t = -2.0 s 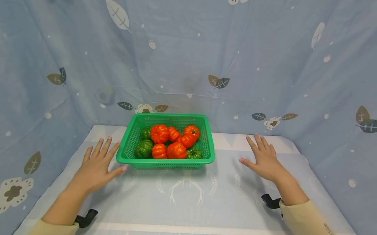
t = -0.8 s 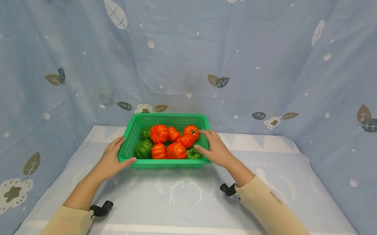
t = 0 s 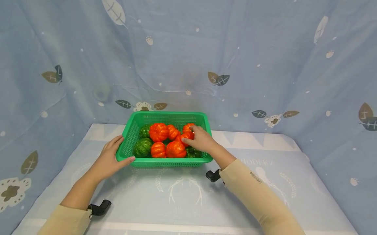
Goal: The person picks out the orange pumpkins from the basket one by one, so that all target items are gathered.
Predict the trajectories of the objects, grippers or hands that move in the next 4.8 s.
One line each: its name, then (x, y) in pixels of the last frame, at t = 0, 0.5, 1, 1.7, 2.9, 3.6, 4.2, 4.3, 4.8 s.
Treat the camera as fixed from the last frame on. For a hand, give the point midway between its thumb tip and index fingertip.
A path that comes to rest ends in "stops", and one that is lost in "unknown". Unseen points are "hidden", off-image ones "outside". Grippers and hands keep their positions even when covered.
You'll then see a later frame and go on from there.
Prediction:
small orange pumpkin: (184, 139) (185, 138) (189, 135) (215, 133) (225, 140) stops
right hand: (184, 133) (184, 135) (189, 131) (219, 134) (227, 141) (227, 140) (228, 139) stops

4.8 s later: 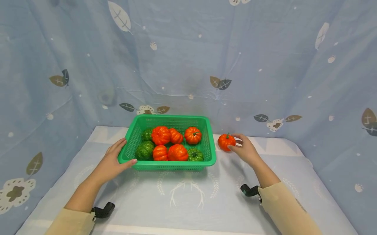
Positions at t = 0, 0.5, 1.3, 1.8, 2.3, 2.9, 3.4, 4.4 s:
small orange pumpkin: (178, 153) (178, 153) (178, 153) (177, 153) (178, 150) (213, 142) (246, 148) (253, 144)
right hand: (229, 141) (216, 141) (182, 146) (177, 148) (179, 145) (215, 138) (249, 144) (254, 141)

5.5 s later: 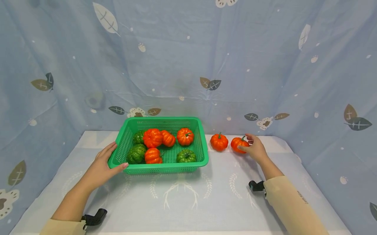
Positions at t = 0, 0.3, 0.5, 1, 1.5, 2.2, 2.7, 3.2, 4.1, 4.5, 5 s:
right hand: (240, 140) (241, 144) (239, 145) (237, 142) (237, 141) (236, 137) (213, 138) (183, 141) (156, 150) (155, 153) (153, 155)

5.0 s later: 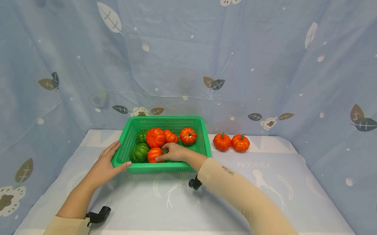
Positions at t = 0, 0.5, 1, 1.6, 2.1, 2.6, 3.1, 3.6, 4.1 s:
small orange pumpkin: (156, 155) (158, 155) (168, 145) (196, 138) (229, 136) (254, 137) (262, 141) (260, 145) (258, 145)
right hand: (156, 154) (158, 154) (167, 142) (195, 136) (229, 134) (253, 135) (261, 139) (260, 141) (260, 142)

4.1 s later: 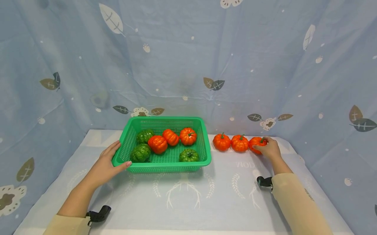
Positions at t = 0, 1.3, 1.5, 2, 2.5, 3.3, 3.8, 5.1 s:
right hand: (259, 142) (257, 137) (252, 136) (227, 132) (196, 133) (164, 135) (157, 137) (163, 139)

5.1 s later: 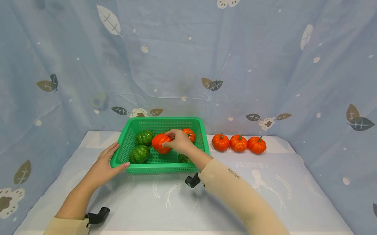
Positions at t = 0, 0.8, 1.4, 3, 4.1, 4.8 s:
small orange pumpkin: (162, 144) (194, 138) (221, 144) (226, 158) stops
right hand: (161, 140) (193, 136) (223, 145) (227, 156) (226, 157) (222, 147)

